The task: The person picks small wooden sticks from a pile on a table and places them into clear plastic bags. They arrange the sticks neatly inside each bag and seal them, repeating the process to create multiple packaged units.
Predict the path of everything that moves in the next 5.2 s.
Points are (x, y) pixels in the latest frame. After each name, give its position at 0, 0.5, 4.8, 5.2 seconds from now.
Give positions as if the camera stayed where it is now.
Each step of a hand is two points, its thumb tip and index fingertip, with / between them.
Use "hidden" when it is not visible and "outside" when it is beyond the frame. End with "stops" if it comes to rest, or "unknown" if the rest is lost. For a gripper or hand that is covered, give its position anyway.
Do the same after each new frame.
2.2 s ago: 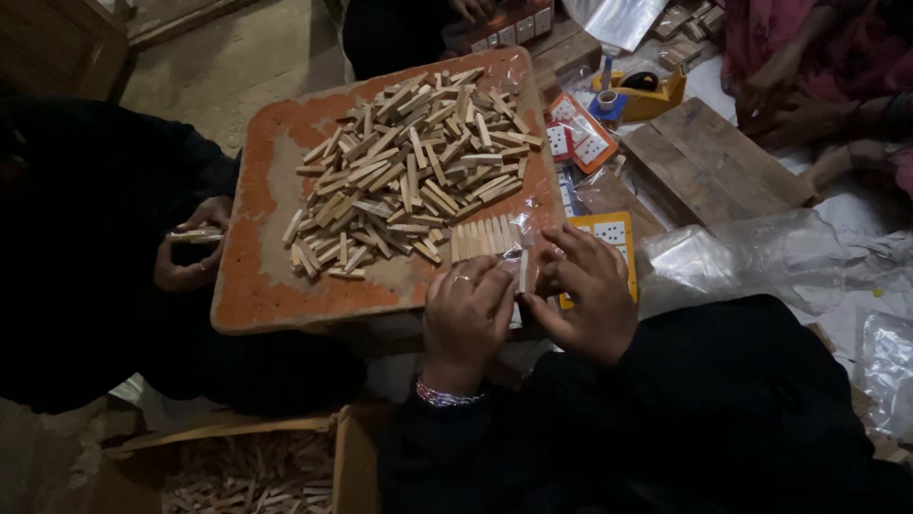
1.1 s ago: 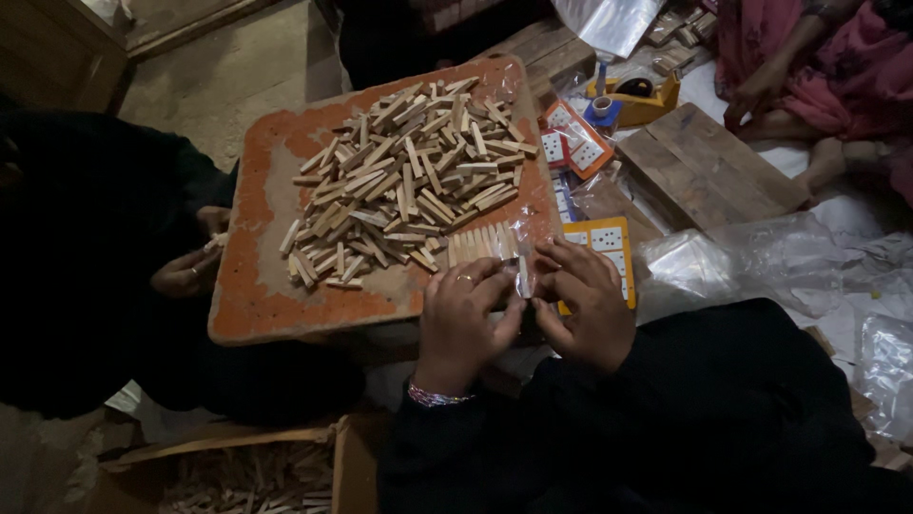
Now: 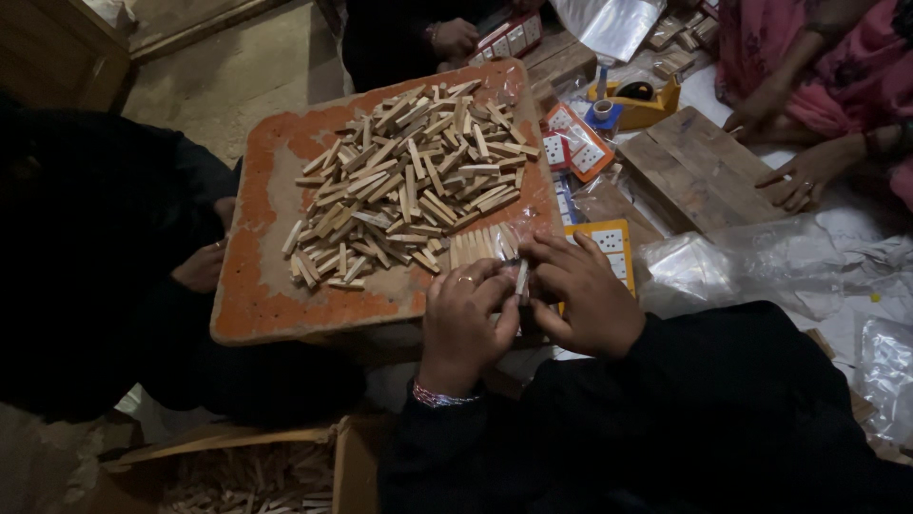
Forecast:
clear plastic bag partly filled with sticks: (486, 254) (488, 254) (538, 228) (523, 234)
left hand: (512, 299)/(512, 276) (521, 296)/(513, 275) (549, 253)/(543, 245) (544, 254)/(538, 240)
right hand: (534, 308)/(537, 292) (537, 311)/(537, 297) (602, 390)/(593, 376) (593, 347)/(589, 332)

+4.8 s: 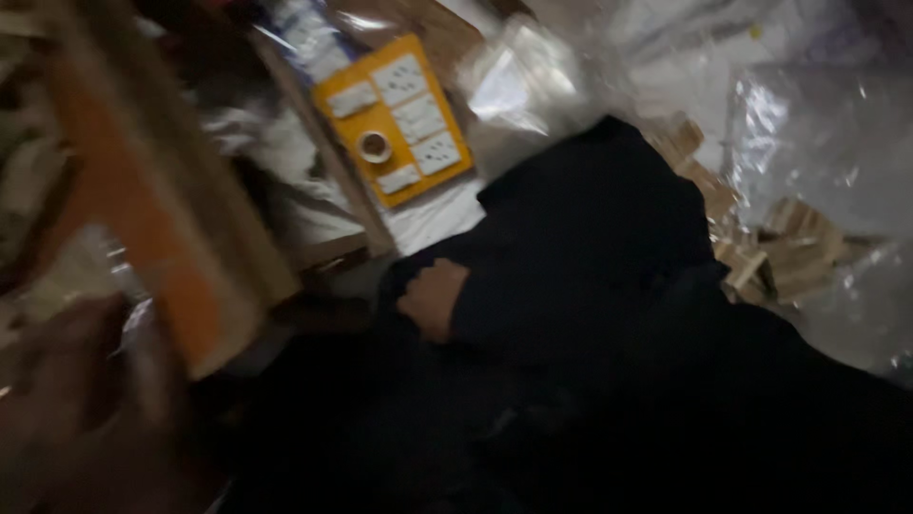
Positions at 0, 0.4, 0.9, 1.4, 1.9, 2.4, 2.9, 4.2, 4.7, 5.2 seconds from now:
clear plastic bag partly filled with sticks: (71, 293) outside outside outside outside outside outside outside outside outside
clear plastic bag with a full row of sticks: hidden hidden outside outside outside outside outside outside (52, 267) (37, 281)
left hand: (144, 320)/(114, 315) (92, 370)/(53, 351) outside outside outside outside outside outside outside outside
right hand: (428, 337)/(418, 314) (382, 319)/(375, 295) (226, 415)/(186, 398) outside outside outside outside outside outside (22, 476)/(8, 456)

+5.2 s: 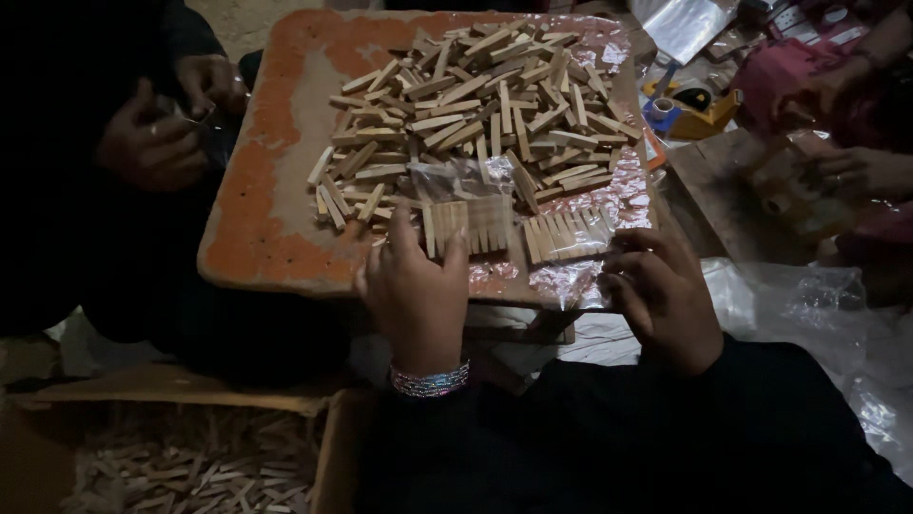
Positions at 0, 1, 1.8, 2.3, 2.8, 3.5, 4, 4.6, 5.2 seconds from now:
clear plastic bag partly filled with sticks: (569, 247) (567, 250) (578, 250) (593, 267) (576, 284) (579, 284) (618, 271) (627, 268) (634, 264)
clear plastic bag with a full row of sticks: (465, 216) (313, 268) (339, 245) stops
small wooden stick: hidden hidden hidden hidden outside outside (639, 421) (625, 312) (624, 293)
left hand: (460, 231)/(399, 200) (282, 285)/(258, 284) (422, 221)/(412, 197) (456, 341)/(445, 327) outside outside (622, 443)/(610, 416) (624, 341)/(605, 330) (635, 317)/(616, 318)
right hand: (613, 282)/(613, 269) (609, 280)/(608, 274) (617, 282)/(619, 269) (636, 301)/(635, 277) (623, 313)/(624, 298) (623, 314)/(625, 280) (654, 301)/(671, 279) (648, 316)/(667, 306) (659, 324)/(668, 304)

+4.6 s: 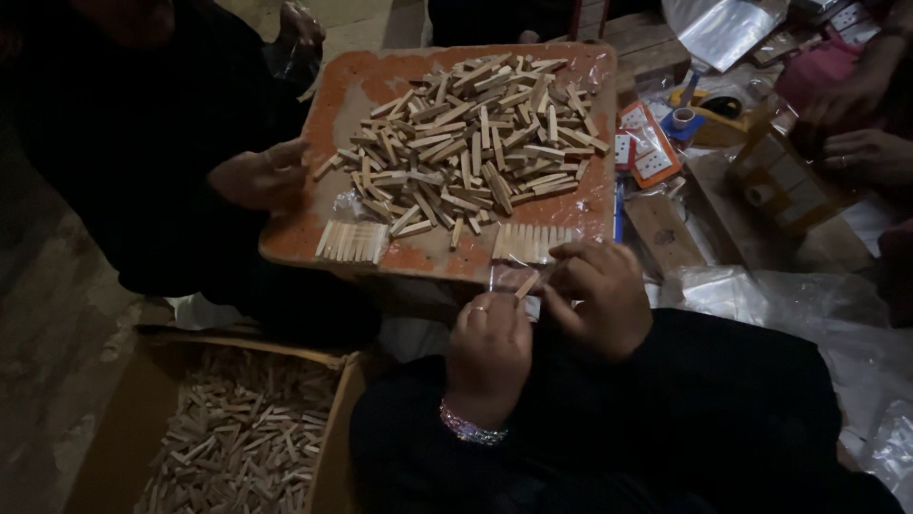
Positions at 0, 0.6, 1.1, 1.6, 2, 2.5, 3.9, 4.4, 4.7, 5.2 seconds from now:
clear plastic bag partly filled with sticks: (529, 253) (536, 250) (543, 250) (547, 245) (546, 244) (543, 241) (543, 249) stops
small wooden stick: (526, 286) (530, 272) (535, 260) (535, 253) hidden hidden hidden hidden hidden hidden
small wooden stick: hidden hidden hidden hidden hidden hidden (482, 271) (533, 292) (543, 273) (546, 257)
left hand: (523, 307)/(510, 298) (536, 291)/(522, 291) (536, 298)/(530, 282) (526, 284)/(519, 254) (530, 276)/(523, 254) (526, 264)/(521, 251) (474, 282)/(472, 262) (537, 316)/(523, 320) (548, 295)/(533, 298) (551, 288)/(543, 277)
right hand: (543, 289)/(560, 283) (551, 296)/(557, 281) (556, 295)/(559, 284) stops

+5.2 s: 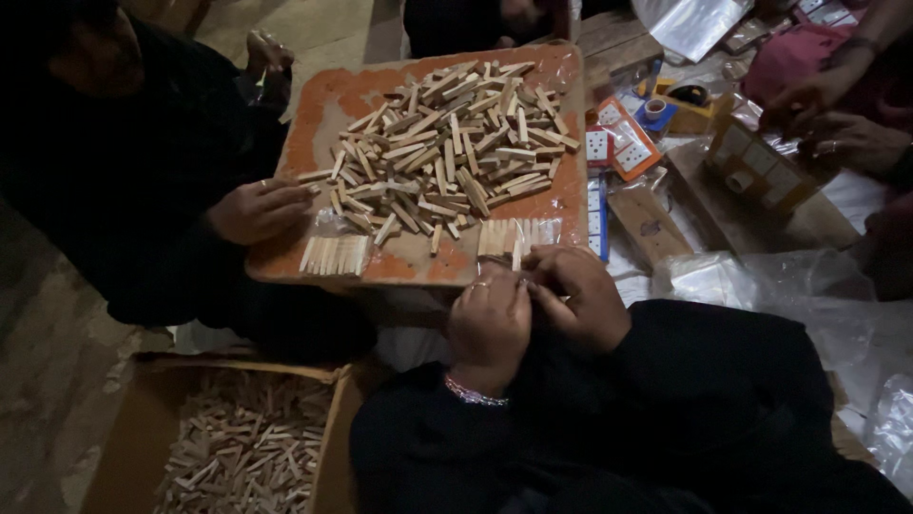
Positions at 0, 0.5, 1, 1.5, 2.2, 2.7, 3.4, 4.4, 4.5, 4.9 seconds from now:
small wooden stick: (516, 256) (516, 249) (518, 238) (517, 233) hidden hidden hidden hidden hidden hidden
small wooden stick: hidden hidden hidden hidden hidden (424, 220) (429, 279) (493, 304) (501, 312) (510, 287)
left hand: (524, 286)/(515, 275) (516, 276)/(502, 253) (515, 263)/(506, 247) (516, 263)/(508, 248) (439, 231)/(427, 221) (437, 236)/(421, 201) (430, 292)/(419, 272) (483, 321)/(484, 307) (488, 327)/(489, 315) (514, 310)/(506, 284)

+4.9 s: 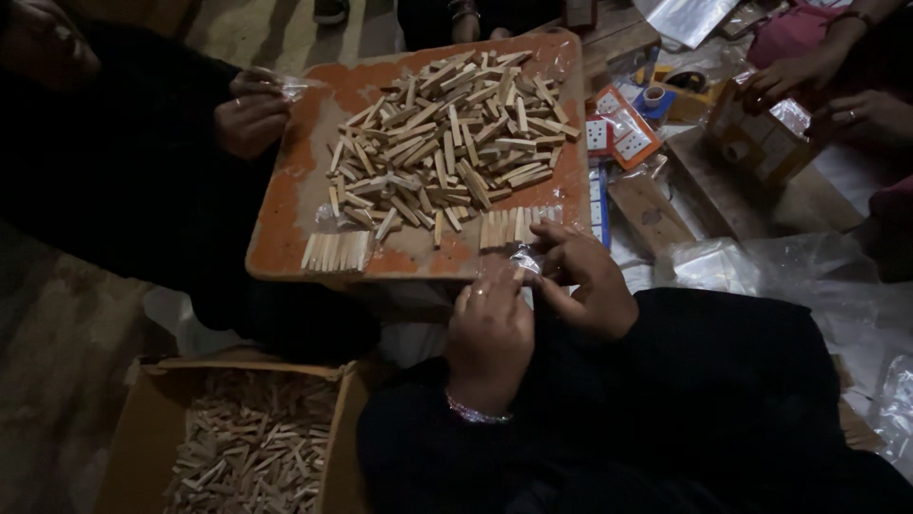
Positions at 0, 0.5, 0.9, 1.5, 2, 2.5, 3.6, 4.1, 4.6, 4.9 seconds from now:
small wooden stick: (515, 277) (520, 260) (524, 253) (528, 244) (526, 238) (530, 222) hidden hidden hidden hidden
left hand: (519, 300)/(511, 274) (523, 277)/(512, 266) (529, 273)/(517, 263) (537, 265)/(528, 258) (522, 258)/(514, 231) (532, 253)/(519, 232) (415, 187)/(413, 177) (437, 217)/(426, 213) (436, 208)/(423, 216) (437, 204)/(425, 206)
right hand: (538, 283)/(551, 274) (549, 235)/(537, 207) (536, 239)/(517, 226) (541, 251)/(523, 218) (546, 253)/(534, 186) (545, 254)/(548, 227) (545, 249)/(544, 222) (546, 247)/(547, 222) stops

